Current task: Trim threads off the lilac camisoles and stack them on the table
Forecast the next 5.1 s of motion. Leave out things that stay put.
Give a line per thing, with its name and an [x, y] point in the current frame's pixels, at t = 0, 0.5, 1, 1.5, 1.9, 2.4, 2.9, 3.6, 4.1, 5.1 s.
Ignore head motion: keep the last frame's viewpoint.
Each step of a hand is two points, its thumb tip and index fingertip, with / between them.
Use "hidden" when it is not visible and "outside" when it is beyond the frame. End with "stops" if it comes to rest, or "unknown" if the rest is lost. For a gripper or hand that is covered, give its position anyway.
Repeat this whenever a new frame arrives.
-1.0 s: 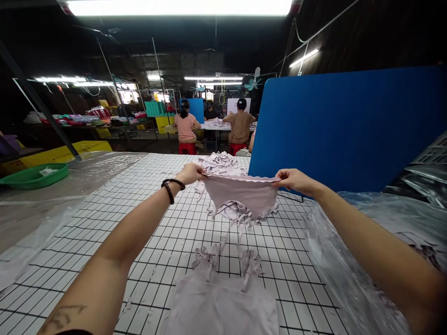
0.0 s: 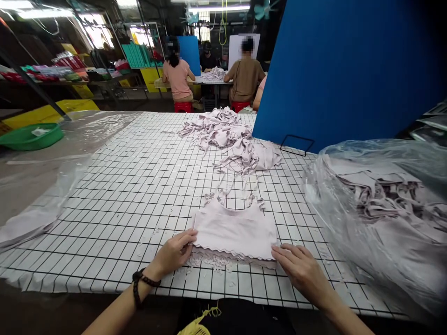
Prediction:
left hand: [191, 246]/[200, 242] [250, 233]/[258, 229] [263, 219]/[256, 208] [262, 220]/[255, 209] [262, 220]/[255, 208] [262, 219]/[255, 209] [254, 198]/[261, 200] [263, 199]/[267, 198] [265, 201]/[266, 200] [250, 222]/[245, 218]
right hand: [285, 260]/[269, 256] [266, 193]/[266, 198] [258, 180]/[259, 183] [270, 174]/[269, 171] [262, 193]/[261, 194] [278, 180]/[280, 182] [261, 219]/[252, 214] [262, 221]/[263, 225] [259, 220]/[265, 227] [249, 215]/[248, 215]

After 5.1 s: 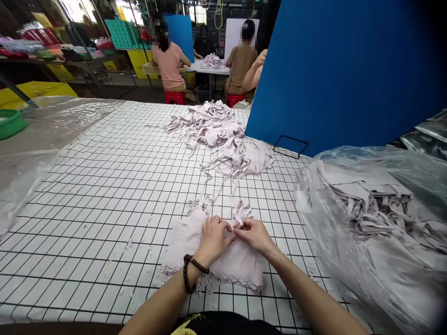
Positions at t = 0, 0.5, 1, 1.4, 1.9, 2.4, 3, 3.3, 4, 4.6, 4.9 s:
left hand: [235, 237]/[231, 231] [236, 237]/[231, 234] [237, 235]/[231, 235] [236, 238]/[230, 234] [236, 240]/[230, 233] [235, 240]/[232, 230] [235, 239]/[232, 230] [210, 217]/[211, 210] [187, 206]/[203, 209] [202, 215]/[204, 209] [203, 218]/[201, 212]
right hand: [234, 230]/[234, 229] [233, 232]/[235, 230] [238, 232]/[238, 237] [238, 221]/[238, 220] [246, 205]/[247, 203] [247, 204]/[243, 198] [246, 205]/[249, 199] [210, 175]/[212, 173] [198, 184]/[195, 184] [212, 223]/[206, 221] [208, 225]/[209, 224]

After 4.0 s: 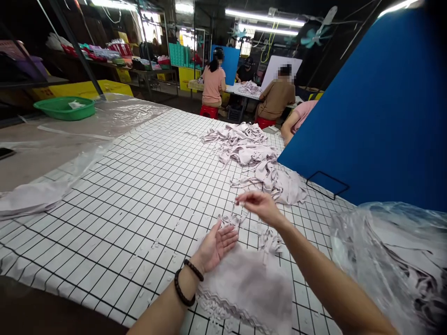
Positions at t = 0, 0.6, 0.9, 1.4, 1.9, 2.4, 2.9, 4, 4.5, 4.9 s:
lilac camisole: hidden hidden hidden hidden hidden hidden hidden [273, 180] [275, 219] [282, 210]
left hand: [221, 221]/[234, 228] [237, 236]/[237, 229] [237, 239]/[231, 231] [238, 241]/[229, 227] [228, 253]/[225, 243] [229, 252]/[225, 245] [230, 250]/[225, 245] [224, 225]/[221, 221] [271, 198]/[273, 199] [272, 219]/[262, 189]
right hand: [242, 204]/[239, 202] [247, 248]/[241, 244] [243, 250]/[241, 248] [233, 262]/[237, 263] [231, 241]/[235, 243] [231, 244]/[234, 245] [231, 246]/[234, 247] [282, 175]/[284, 179] [296, 186]/[292, 189] unknown

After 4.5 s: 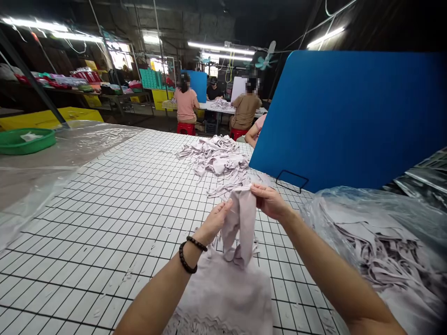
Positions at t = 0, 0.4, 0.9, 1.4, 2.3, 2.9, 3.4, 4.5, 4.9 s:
lilac camisole: [240, 221] [247, 212] [242, 210] [240, 204] [224, 214] [221, 206] [225, 195] [239, 202] [241, 205]
left hand: [233, 203]/[238, 203] [239, 222]/[229, 196] [217, 197]/[224, 186] [206, 183]/[212, 172] [226, 188]/[230, 181] [223, 179]/[229, 172] [198, 175]/[203, 171] [201, 193]/[211, 181] [205, 202]/[207, 196]

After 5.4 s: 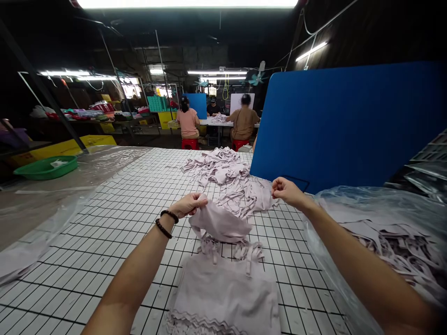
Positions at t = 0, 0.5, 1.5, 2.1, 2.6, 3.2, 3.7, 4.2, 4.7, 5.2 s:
lilac camisole: [220, 222] [218, 208] [223, 182] [241, 191] [232, 246] [230, 288] [229, 292] [227, 294] [230, 296] [226, 290]
left hand: [209, 201]/[200, 203] [232, 198]/[227, 194] [226, 212]/[216, 200] [212, 175]/[214, 174] [200, 237]/[202, 238] [183, 300]/[193, 292] [185, 312]/[193, 299] [263, 285]/[266, 280] [260, 284]/[262, 278] [247, 257]/[251, 259]
right hand: [274, 195]/[273, 188] [229, 206]/[224, 188] [233, 160]/[231, 151] [269, 181]/[272, 180] [275, 254]/[269, 256] outside/[274, 325] outside/[273, 328] [249, 231]/[246, 228] [251, 212]/[248, 216] [253, 248]/[242, 244]

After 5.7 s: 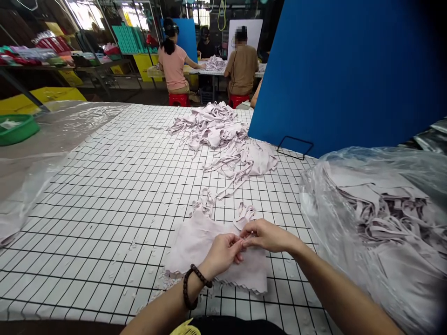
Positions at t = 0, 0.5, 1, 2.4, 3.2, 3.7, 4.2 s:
left hand: [249, 240]/[246, 248] [240, 240]/[237, 236] [241, 240]/[237, 240] [238, 236]/[234, 234] [205, 220]/[211, 218] stops
right hand: [246, 244]/[242, 243] [247, 228]/[247, 234] [242, 236]/[245, 241] [253, 201]/[249, 202] [207, 189]/[208, 188] [211, 180]/[212, 181] [198, 199]/[202, 199]

